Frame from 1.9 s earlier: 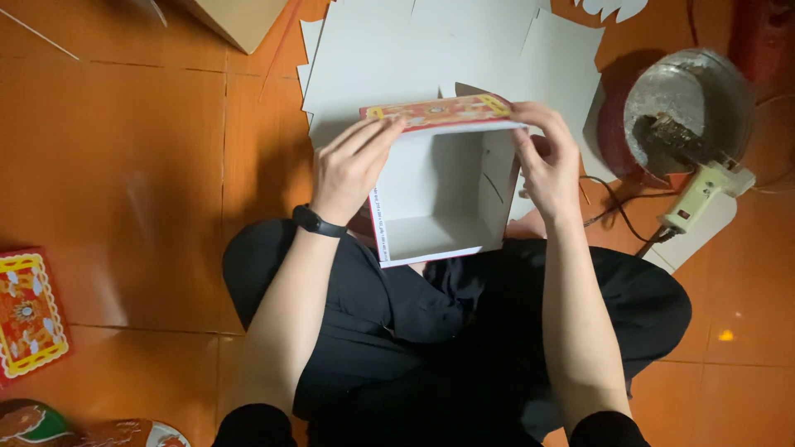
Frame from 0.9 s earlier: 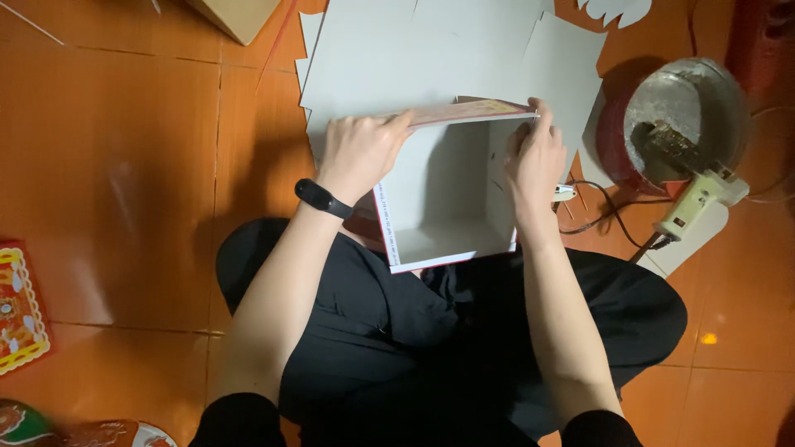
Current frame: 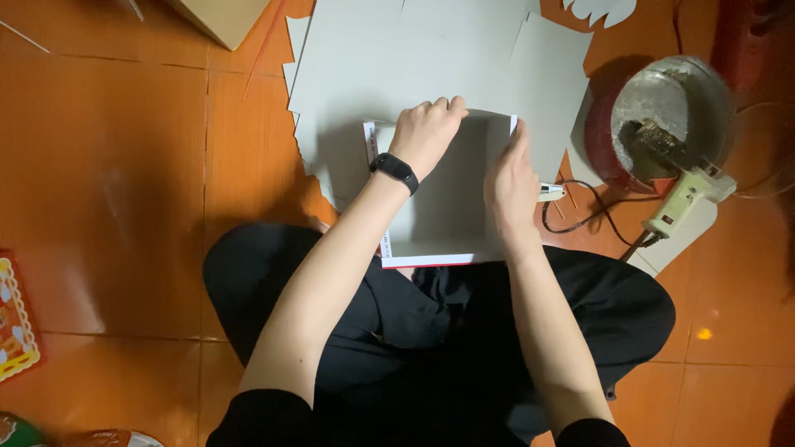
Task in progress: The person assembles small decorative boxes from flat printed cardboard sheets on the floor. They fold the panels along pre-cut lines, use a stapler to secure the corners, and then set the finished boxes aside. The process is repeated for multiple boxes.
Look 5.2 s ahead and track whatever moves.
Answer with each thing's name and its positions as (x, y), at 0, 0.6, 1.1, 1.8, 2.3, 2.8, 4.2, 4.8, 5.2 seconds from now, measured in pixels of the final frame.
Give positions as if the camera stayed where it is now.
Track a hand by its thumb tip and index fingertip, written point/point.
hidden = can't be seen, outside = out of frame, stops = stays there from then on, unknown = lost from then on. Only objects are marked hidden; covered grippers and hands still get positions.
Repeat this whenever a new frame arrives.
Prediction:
red and yellow decorated cardboard box: (442, 186) (464, 188) (459, 184) (460, 184) (462, 183) (478, 189) (463, 165) (469, 173) (449, 176)
left hand: (460, 112)/(451, 117) (489, 108)/(490, 114) (439, 109)/(444, 111) (424, 110)/(426, 113) (434, 113)/(425, 108) (463, 128)/(458, 114) (387, 142)/(382, 101) (403, 192)/(387, 148) (390, 168)/(387, 142)
right hand: (508, 156)/(516, 123) (526, 152)/(542, 114) (515, 112)/(517, 117) (527, 127)/(532, 98) (524, 135)/(529, 106) (548, 128)/(552, 111) (534, 143)/(541, 136) (540, 191)/(547, 181) (541, 192)/(521, 176)

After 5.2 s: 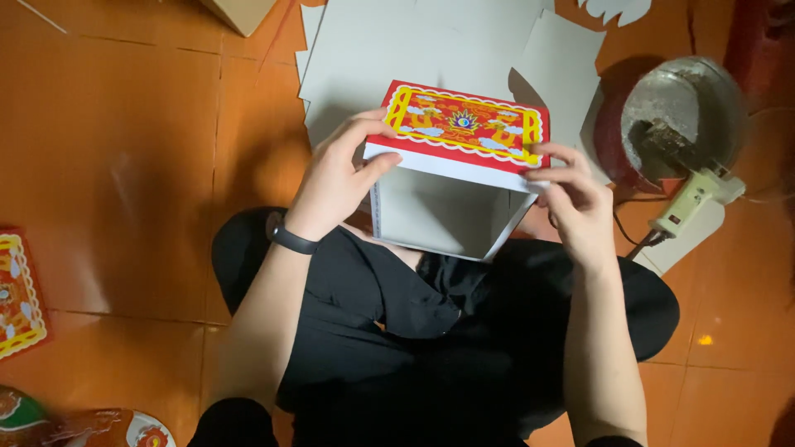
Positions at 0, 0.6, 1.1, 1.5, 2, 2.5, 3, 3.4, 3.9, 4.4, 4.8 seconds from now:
red and yellow decorated cardboard box: (458, 168) (468, 167) (470, 167) (461, 156) (458, 159) (473, 183) (465, 199) (466, 194) (460, 195) (432, 188) (429, 247)
small cream stapler: (546, 188) (546, 188) (546, 188) (546, 188) (661, 133) (447, 188) (471, 200) (469, 192) (460, 207) (418, 280) (449, 292)
left hand: (400, 158)/(398, 132) (414, 146)/(426, 118) (405, 133)/(419, 121) (386, 122)/(397, 117) (392, 126)/(405, 128) (409, 156)/(418, 152) (430, 177)/(435, 180) (433, 180)/(437, 184) (433, 191)/(436, 172) (449, 176)/(459, 156) (464, 207)/(486, 202)
right hand: (549, 187)/(530, 171) (546, 170)/(547, 150) (547, 138)/(548, 122) (545, 173)/(548, 147) (660, 135)/(632, 146) (417, 197)/(432, 201) (435, 212)/(442, 210) (458, 196)/(444, 194) (457, 194)/(440, 193) (412, 303)/(386, 258) (454, 288)/(419, 267)

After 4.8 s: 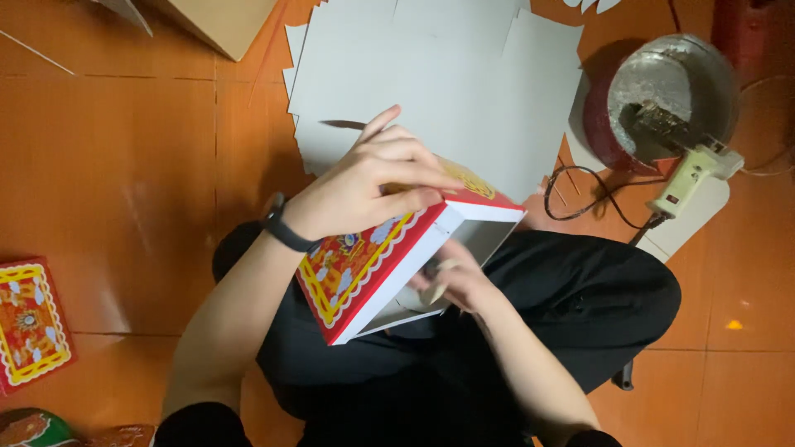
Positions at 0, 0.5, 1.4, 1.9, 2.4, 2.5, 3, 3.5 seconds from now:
red and yellow decorated cardboard box: (407, 236) (413, 231) (410, 220) (421, 221) (431, 243) (447, 250) (416, 313) outside
small cream stapler: (436, 281) (430, 259) (404, 263) (388, 271) (386, 326) (431, 365) (569, 317) (117, 295)
left hand: (438, 194)/(459, 188) (431, 227)/(432, 219) (406, 216)/(409, 217) (386, 260)/(396, 236) (367, 232)/(347, 164) (390, 253)/(349, 165) (360, 406)/(293, 353) (65, 432)/outside
right hand: (442, 277)/(410, 260) (451, 223)/(437, 208) (392, 280)/(391, 238) (373, 273)/(382, 232) (377, 332)/(382, 300) (431, 369)/(429, 346) (524, 300)/(537, 277) (157, 295)/(146, 268)

